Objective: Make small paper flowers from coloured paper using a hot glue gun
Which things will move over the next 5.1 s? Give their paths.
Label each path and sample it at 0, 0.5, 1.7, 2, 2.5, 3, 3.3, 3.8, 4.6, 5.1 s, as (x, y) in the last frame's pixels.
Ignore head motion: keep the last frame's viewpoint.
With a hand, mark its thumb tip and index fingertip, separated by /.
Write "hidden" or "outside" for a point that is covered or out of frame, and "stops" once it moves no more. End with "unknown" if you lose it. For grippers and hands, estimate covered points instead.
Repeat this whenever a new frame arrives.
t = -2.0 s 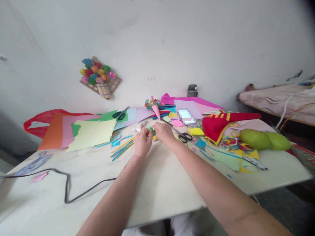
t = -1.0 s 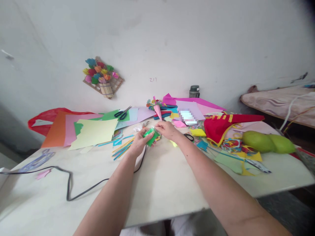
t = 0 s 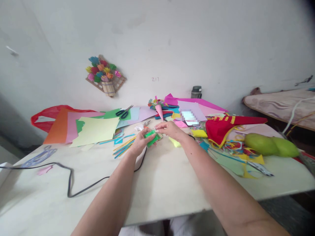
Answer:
small plastic bag of green beads: (152, 137) (153, 139) (152, 138) (152, 138) (153, 138) (153, 138) (154, 137) (161, 148) stops
left hand: (155, 135)/(154, 133) (157, 136)/(156, 134) (154, 135)/(153, 133) (154, 135)/(153, 133) (154, 136)/(154, 134) (154, 136)/(153, 133) (154, 135)/(154, 132) (165, 144)/(166, 143) (156, 137)/(155, 137) (153, 135)/(152, 135)
right hand: (156, 132)/(154, 130) (158, 132)/(156, 133) (159, 130)/(155, 129) (159, 132)/(154, 131) (160, 134)/(155, 133) (157, 131)/(156, 132) (161, 122)/(159, 124) (162, 121)/(163, 123) (162, 128)/(161, 125) (159, 132)/(161, 131)

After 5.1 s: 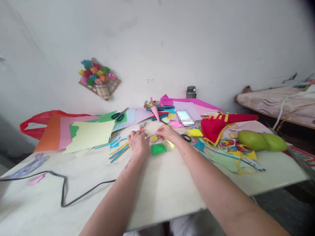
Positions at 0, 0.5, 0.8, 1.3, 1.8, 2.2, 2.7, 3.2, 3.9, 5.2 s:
right hand: (155, 133)/(158, 133) (155, 132)/(157, 133) (156, 129)/(158, 133) (156, 132)/(154, 130) (158, 123)/(158, 130) (155, 131)/(155, 131) (158, 137)/(156, 135) (157, 137)/(157, 138) (156, 132)/(158, 137) (156, 130)/(159, 134)

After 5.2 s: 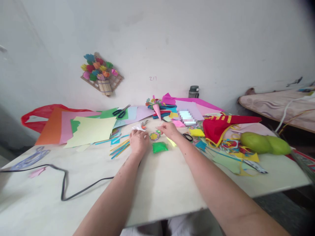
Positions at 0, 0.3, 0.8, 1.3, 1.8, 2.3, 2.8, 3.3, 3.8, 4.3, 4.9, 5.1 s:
right hand: (157, 128)/(160, 132) (160, 125)/(160, 129) (161, 121)/(161, 129) (161, 123)/(161, 129) (159, 126)/(161, 131) (157, 130)/(155, 128) (158, 123)/(157, 129) (156, 129)/(157, 130) (157, 127)/(159, 130) (157, 129)/(157, 130) (156, 127)/(157, 131) (154, 131)/(156, 130)

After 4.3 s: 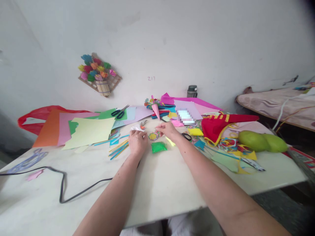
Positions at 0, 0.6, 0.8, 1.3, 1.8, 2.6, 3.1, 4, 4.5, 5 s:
left hand: (146, 134)/(147, 135) (146, 134)/(147, 135) (146, 135)/(147, 135) (146, 134)/(147, 135) (146, 135)/(148, 135) (146, 134)/(147, 135) (144, 134)/(145, 134) (138, 134)/(139, 135) stops
right hand: (156, 129)/(156, 130) (155, 127)/(156, 131) (153, 131)/(155, 130) (154, 128)/(155, 131) (155, 129)/(154, 131) (154, 129)/(158, 132) (156, 127)/(160, 134) (159, 129)/(159, 131) (160, 129)/(162, 130) (164, 131)/(161, 131)

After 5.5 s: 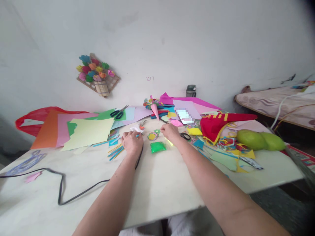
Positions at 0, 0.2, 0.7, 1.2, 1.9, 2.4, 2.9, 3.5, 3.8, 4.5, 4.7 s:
white hot glue gun: (136, 129) (136, 129) (136, 129) (136, 129) (136, 129) (134, 129) (139, 114) (159, 118) (161, 118) stops
left hand: (140, 134)/(140, 134) (140, 134)/(140, 134) (140, 134)/(140, 134) (139, 134)/(139, 136) (136, 131)/(136, 134) (119, 133)/(123, 134) (117, 126)/(122, 128) (140, 134)/(141, 136) (151, 135)/(145, 137) (149, 134)/(146, 137) (147, 134)/(146, 136)
right hand: (161, 130)/(161, 131) (161, 127)/(163, 129) (161, 131)/(164, 132) (164, 132)/(161, 131) (162, 128)/(162, 129) (137, 133)/(139, 129) (142, 120)/(142, 113) (154, 125)/(157, 126) (156, 125)/(157, 125) (158, 123)/(160, 125) (158, 124)/(159, 125)

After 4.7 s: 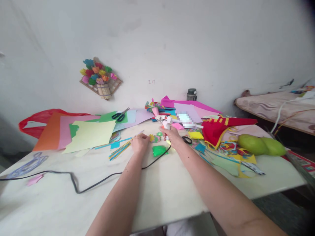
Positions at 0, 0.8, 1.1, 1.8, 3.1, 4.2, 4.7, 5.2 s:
white hot glue gun: (165, 121) (166, 123) (165, 122) (154, 123) (164, 124) (159, 129) stops
small yellow paper flower: (152, 138) (151, 138) (151, 137) (152, 136) (146, 134) stops
left hand: (149, 137)/(148, 139) (148, 136)/(147, 135) (149, 136)/(147, 137) (148, 136)/(148, 137) (146, 133)/(144, 133) stops
right hand: (161, 128)/(161, 129) (160, 130)/(161, 128) (159, 130)/(161, 128) (154, 133)/(154, 129) (160, 128)/(160, 130) (156, 134)/(157, 138) (156, 135)/(158, 140) (156, 134)/(160, 140)

